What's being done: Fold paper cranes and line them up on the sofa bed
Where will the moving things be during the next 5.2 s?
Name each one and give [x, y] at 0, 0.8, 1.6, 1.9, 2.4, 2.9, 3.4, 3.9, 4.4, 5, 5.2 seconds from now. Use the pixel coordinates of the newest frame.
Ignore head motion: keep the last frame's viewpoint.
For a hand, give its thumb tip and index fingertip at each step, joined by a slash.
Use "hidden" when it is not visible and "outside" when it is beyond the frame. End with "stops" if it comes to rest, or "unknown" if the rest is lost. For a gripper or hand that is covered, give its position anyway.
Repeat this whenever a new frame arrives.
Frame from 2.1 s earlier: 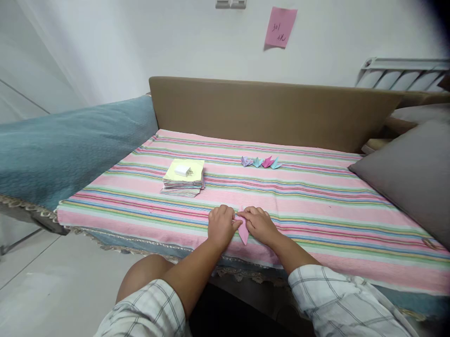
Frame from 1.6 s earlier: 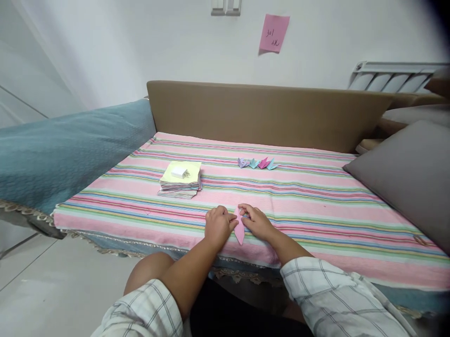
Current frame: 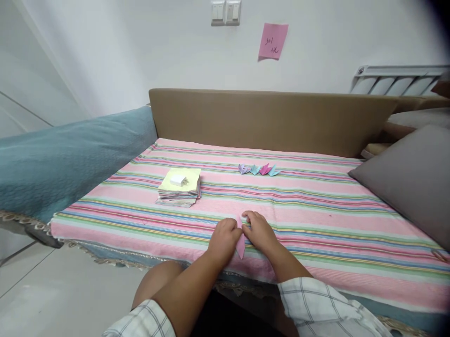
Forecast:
light pink folded origami paper: [240, 240] [240, 240] [236, 229] [237, 231] [238, 235] [240, 241] [240, 241] [240, 241] [241, 238] [239, 230] [239, 227]
left hand: [238, 231]/[239, 236] [238, 237]/[243, 237] [241, 223]/[233, 225] [238, 221]/[230, 226] [237, 222]/[230, 222] [236, 226]/[236, 230] [236, 231]/[238, 233] [234, 247]/[240, 234] [236, 242]/[239, 236] [237, 235]/[235, 236] [236, 232]/[233, 236]
right hand: [246, 226]/[242, 216] [243, 227]/[241, 227] [239, 218]/[240, 214] [239, 219]/[243, 210] [238, 223]/[241, 213] [241, 227]/[238, 220] [245, 231]/[240, 234] [248, 234]/[240, 235] [249, 237]/[240, 235] [241, 233]/[241, 235] [240, 232]/[244, 236]

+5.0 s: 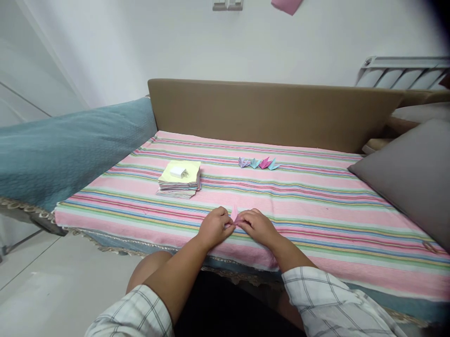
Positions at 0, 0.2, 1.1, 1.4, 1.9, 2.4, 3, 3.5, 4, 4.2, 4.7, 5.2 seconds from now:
left hand: [234, 225]/[233, 226] [233, 223]/[231, 226] [233, 218]/[230, 223] [233, 219]/[230, 222] [233, 219]/[229, 222] [233, 219]/[233, 215] [233, 218]/[233, 214] [233, 219]/[234, 212] [233, 220]/[236, 211] [234, 220]/[237, 214] stops

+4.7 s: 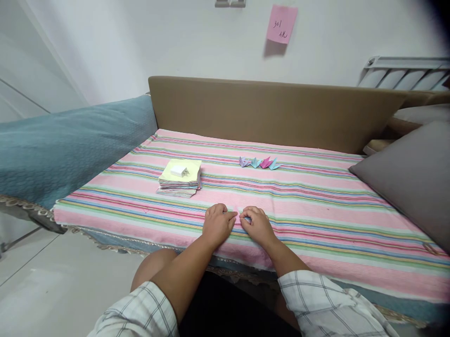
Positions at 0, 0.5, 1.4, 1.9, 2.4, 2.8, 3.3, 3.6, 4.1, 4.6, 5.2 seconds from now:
left hand: [234, 220]/[237, 214] [234, 220]/[237, 214] [234, 219]/[232, 216] [230, 219]/[232, 215] [235, 224]/[235, 224] [235, 225]/[237, 225] stops
right hand: [243, 219]/[240, 219] [242, 220]/[240, 220] [242, 220]/[234, 210] [242, 220]/[233, 208] [240, 217]/[233, 208] [240, 211]/[235, 208] [242, 220]/[231, 216] [241, 219]/[233, 207] [246, 217]/[239, 202] [245, 219]/[239, 200] [244, 218]/[240, 198]

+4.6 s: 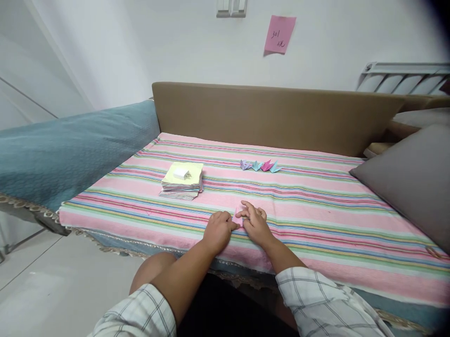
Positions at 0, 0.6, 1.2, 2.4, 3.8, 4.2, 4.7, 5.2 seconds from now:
light pink folded origami paper: [238, 219] [237, 219] [238, 219] [238, 221] [237, 217] [236, 213] [234, 210] [232, 210]
left hand: [236, 227]/[241, 226] [237, 227]/[240, 227] [236, 226]/[239, 227] [235, 223]/[235, 218] [235, 225]/[233, 215] [239, 220]/[233, 206] [239, 217]/[233, 217] [237, 216]/[235, 215]
right hand: [247, 221]/[240, 202] [246, 220]/[241, 201] [246, 219]/[241, 201] [243, 222]/[238, 210] [243, 222]/[240, 217] [238, 217]/[238, 213] [237, 214]/[237, 207] [240, 214]/[239, 209]

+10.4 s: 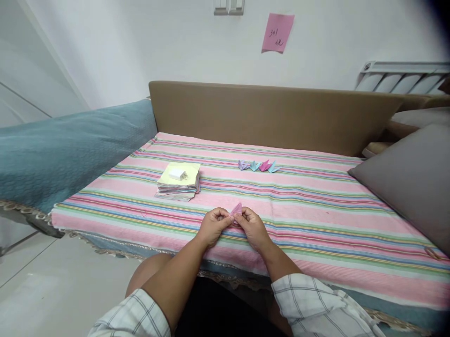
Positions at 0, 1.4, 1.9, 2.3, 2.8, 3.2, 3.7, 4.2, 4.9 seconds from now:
light pink folded origami paper: [236, 213] [237, 220] [230, 211] [230, 211] [230, 217] [232, 219] [233, 221] stops
left hand: [235, 218]/[228, 218] [238, 224]/[232, 228] [235, 218]/[230, 220] [233, 216]/[229, 216] [233, 218]/[231, 218] [235, 221]/[231, 223] [236, 223]/[231, 224] [237, 224]/[235, 223] [236, 224]/[236, 225]
right hand: [235, 214]/[234, 214] [238, 212]/[237, 213] [238, 211]/[234, 210] [233, 216]/[233, 217] [235, 215]/[233, 214] [237, 219]/[234, 204] [239, 219]/[234, 208] [239, 219]/[235, 215] [238, 221]/[235, 218]

